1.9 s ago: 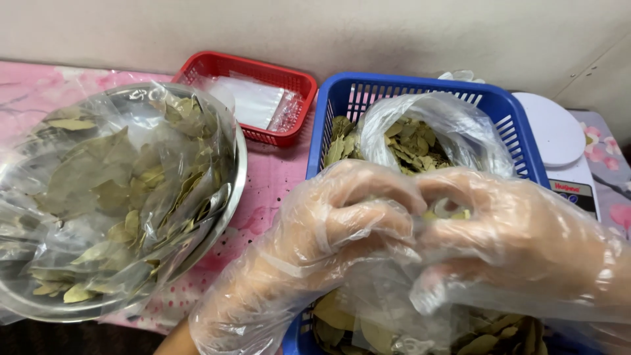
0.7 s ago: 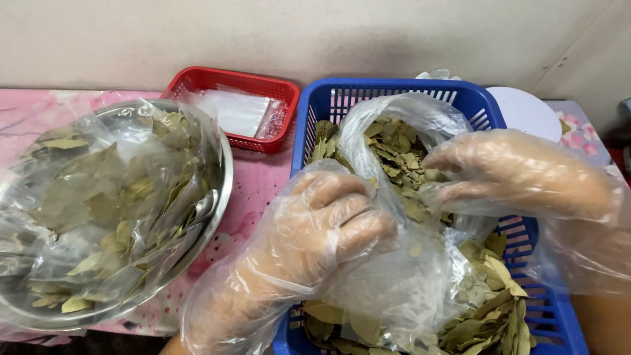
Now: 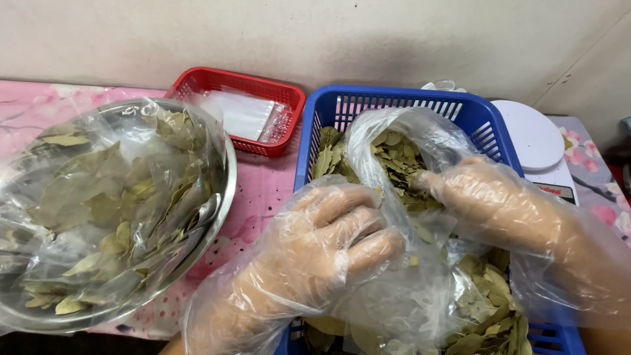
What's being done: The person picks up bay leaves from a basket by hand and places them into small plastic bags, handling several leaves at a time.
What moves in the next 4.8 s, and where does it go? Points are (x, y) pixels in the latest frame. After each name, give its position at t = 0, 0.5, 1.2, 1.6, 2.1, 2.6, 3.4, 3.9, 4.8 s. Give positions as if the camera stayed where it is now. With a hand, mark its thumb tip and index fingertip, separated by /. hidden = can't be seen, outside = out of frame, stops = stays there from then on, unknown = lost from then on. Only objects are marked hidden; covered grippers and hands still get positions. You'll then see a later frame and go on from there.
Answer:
small clear plastic bag: (396, 281) (392, 274) (386, 272) (384, 274) (384, 270) stops
bunch of dried bay leaves: (422, 185) (459, 162) (444, 202) (413, 215) (391, 267) (391, 273) (391, 268) stops
bunch of dried bay leaves: hidden hidden hidden hidden hidden hidden (425, 201) (445, 179) (437, 202)
left hand: (395, 242)/(395, 243) (379, 213)/(385, 226) (369, 222)/(386, 223) (364, 226)/(381, 227) (367, 228)/(382, 228) (367, 223)/(378, 228) (370, 217)/(375, 232) (365, 214)/(375, 230) (369, 226)/(377, 230)
right hand: (426, 220)/(425, 194) (454, 192)/(444, 161) (453, 227)/(443, 201) (421, 242)/(408, 210) (421, 233)/(407, 205) (430, 200)/(419, 182) (423, 245)/(423, 206) (438, 198)/(437, 189) (427, 225)/(430, 191)

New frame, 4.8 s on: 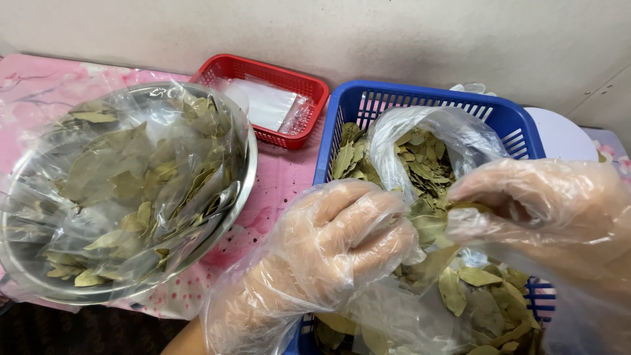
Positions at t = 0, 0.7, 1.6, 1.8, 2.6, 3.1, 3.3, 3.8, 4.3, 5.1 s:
bunch of dried bay leaves: (463, 209) (429, 226) (426, 229) (424, 230) hidden hidden hidden hidden hidden hidden
bunch of dried bay leaves: hidden hidden hidden hidden hidden hidden hidden (447, 203) (455, 218) (427, 225)
left hand: (396, 229)/(403, 233) (397, 228)/(403, 230) (398, 229)/(405, 227) (394, 229)/(403, 227) (393, 230)/(401, 230) (400, 244)/(410, 238) (405, 238)/(412, 227) (385, 222)/(397, 228) (389, 229)/(397, 232) (408, 245)/(399, 243)
right hand: (451, 232)/(457, 196) (472, 209)/(446, 189) (454, 221)/(437, 192) (464, 227)/(445, 174) (494, 217)/(476, 196) (438, 253)/(446, 227) (453, 238)/(426, 222) (446, 250)/(435, 192) (447, 240)/(453, 242) (452, 235)/(427, 216)

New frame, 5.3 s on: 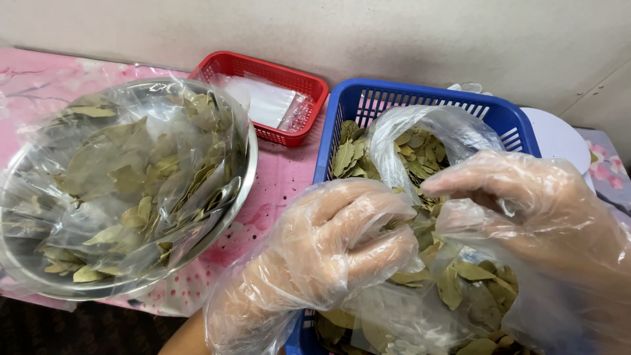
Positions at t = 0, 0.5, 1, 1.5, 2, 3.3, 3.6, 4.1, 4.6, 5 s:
small clear plastic bag: (404, 274) (407, 276) (405, 273) (402, 270) (403, 273) (414, 275) (412, 273) (409, 275) (383, 222) (393, 246)
bunch of dried bay leaves: hidden hidden hidden hidden (464, 195) (441, 228) (432, 234) (426, 238) hidden hidden
left hand: (409, 237)/(405, 240) (412, 234)/(404, 242) (409, 234)/(403, 233) (404, 224)/(402, 226) (394, 221)/(403, 226) (405, 238)/(404, 242) (406, 239)/(406, 244) (412, 244)/(404, 242) (385, 206)/(378, 197) (395, 221)/(387, 222)
right hand: (448, 216)/(431, 190) (467, 221)/(421, 197) (463, 256)/(424, 227) (473, 251)/(470, 226) (464, 225)/(465, 178) (470, 226)/(445, 204) (467, 244)/(438, 218) (454, 241)/(445, 214) (469, 228)/(455, 180) (454, 257)/(422, 194)

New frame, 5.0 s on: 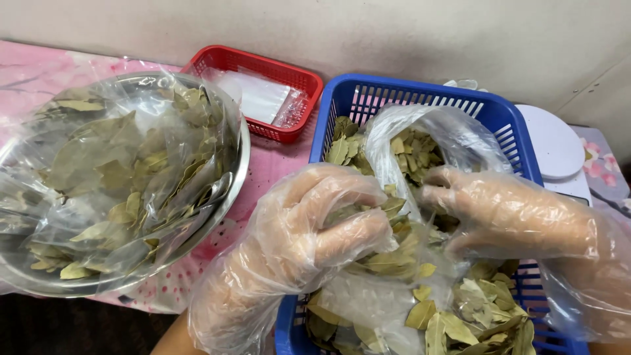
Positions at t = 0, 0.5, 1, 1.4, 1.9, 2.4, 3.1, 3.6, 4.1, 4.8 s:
small clear plastic bag: (386, 247) (392, 246) (417, 273) (420, 264) (408, 256) (404, 256) (404, 254) (401, 252) (398, 266) (390, 270)
bunch of dried bay leaves: (439, 212) (458, 190) (453, 220) (444, 228) (427, 227) (421, 229) hidden hidden hidden hidden
left hand: (389, 222)/(380, 222) (387, 215)/(385, 221) (420, 242)/(413, 244) (413, 242)/(411, 223) (413, 226)/(402, 222) (411, 228)/(398, 224) (408, 237)/(398, 216) (397, 230)/(404, 206) (386, 233)/(408, 222) (386, 231)/(398, 226)
right hand: (448, 256)/(417, 193) (447, 209)/(427, 190) (452, 243)/(426, 209) (451, 262)/(431, 203) (463, 182)/(457, 184) (452, 209)/(442, 196) (463, 243)/(436, 236) (472, 222)/(451, 199) (434, 268)/(417, 239) (446, 240)/(417, 228)

